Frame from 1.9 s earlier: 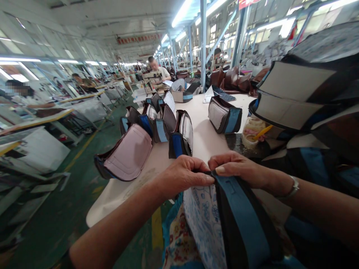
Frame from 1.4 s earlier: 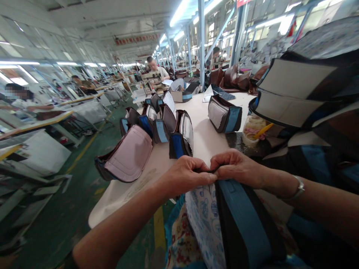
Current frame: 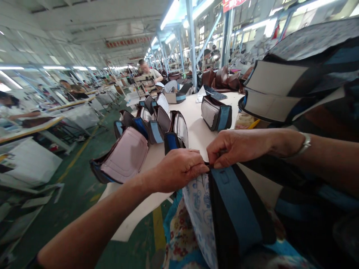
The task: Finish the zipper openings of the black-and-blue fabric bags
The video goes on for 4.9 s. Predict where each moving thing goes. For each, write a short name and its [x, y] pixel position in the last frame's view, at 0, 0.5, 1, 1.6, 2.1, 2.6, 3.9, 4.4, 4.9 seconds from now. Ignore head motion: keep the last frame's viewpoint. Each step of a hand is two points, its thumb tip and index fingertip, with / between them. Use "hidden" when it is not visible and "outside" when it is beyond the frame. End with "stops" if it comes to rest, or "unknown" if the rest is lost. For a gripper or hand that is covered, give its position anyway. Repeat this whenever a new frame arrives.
black-and-blue fabric bag: [227, 211] [192, 225] [190, 229] [193, 232] [194, 233] [194, 233] [193, 233] [194, 238] [193, 239]
left hand: [209, 168]/[199, 175] [170, 192]/[168, 201] [194, 204]/[185, 209] [185, 208]/[187, 212] [189, 208]/[184, 215] [182, 207]/[185, 216] [179, 204]/[181, 212] [188, 213]/[179, 226] [178, 212]/[174, 225]
right hand: [215, 169]/[219, 171] [190, 183]/[189, 186] [189, 203]/[190, 197] [193, 206]/[193, 200] [192, 206]/[194, 202] [190, 201]/[191, 199] [188, 198]/[188, 199] [194, 198]/[188, 200] [195, 210]/[206, 209]

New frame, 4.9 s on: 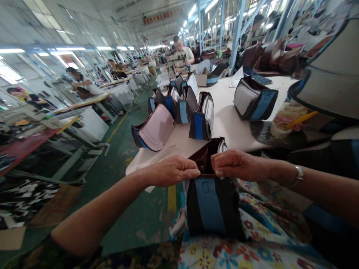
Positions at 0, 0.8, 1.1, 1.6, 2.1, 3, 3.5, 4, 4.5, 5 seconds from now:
black-and-blue fabric bag: [211, 196] [202, 188] [198, 193] [205, 186] [206, 193] [209, 195] [208, 198] [211, 200] [228, 201] [213, 209]
left hand: [201, 173]/[195, 182] [188, 160]/[185, 168] [202, 155]/[199, 150] [195, 146]/[187, 152] [228, 183]/[226, 172] [224, 177]/[218, 178] [221, 174]/[216, 182] [225, 181]/[218, 188] [205, 161]/[202, 170] [225, 185]/[208, 182]
right hand: [217, 175]/[226, 179] [225, 166]/[222, 159] [218, 161]/[218, 161] [226, 144]/[229, 157] [229, 179]/[222, 166] [223, 174]/[226, 171] [229, 176]/[226, 180] [232, 179]/[229, 178] [231, 174]/[220, 158] [220, 195]/[217, 167]

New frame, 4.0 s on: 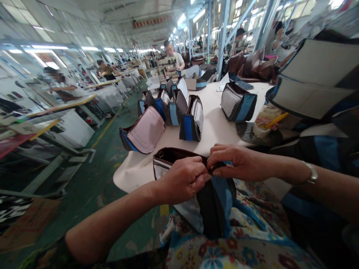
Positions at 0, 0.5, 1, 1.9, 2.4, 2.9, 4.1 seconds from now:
black-and-blue fabric bag: [197, 196] [212, 194] [198, 202] [203, 203] stops
left hand: [210, 177]/[205, 183] [191, 158]/[189, 167] [209, 178]/[195, 178] [206, 176]/[195, 180] [203, 176]/[201, 180] [205, 177]/[207, 182] [201, 170]/[196, 179]
right hand: [216, 174]/[214, 173] [215, 169]/[206, 156] [205, 189]/[203, 164] [209, 174]/[208, 165] [212, 173]/[211, 165] [212, 175]/[209, 167] [210, 168]/[208, 168]

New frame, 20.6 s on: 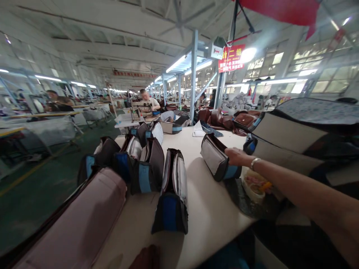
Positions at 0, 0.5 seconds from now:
black-and-blue fabric bag: [220, 158] outside
right hand: [227, 160]/[228, 155] [267, 197]/[241, 179]

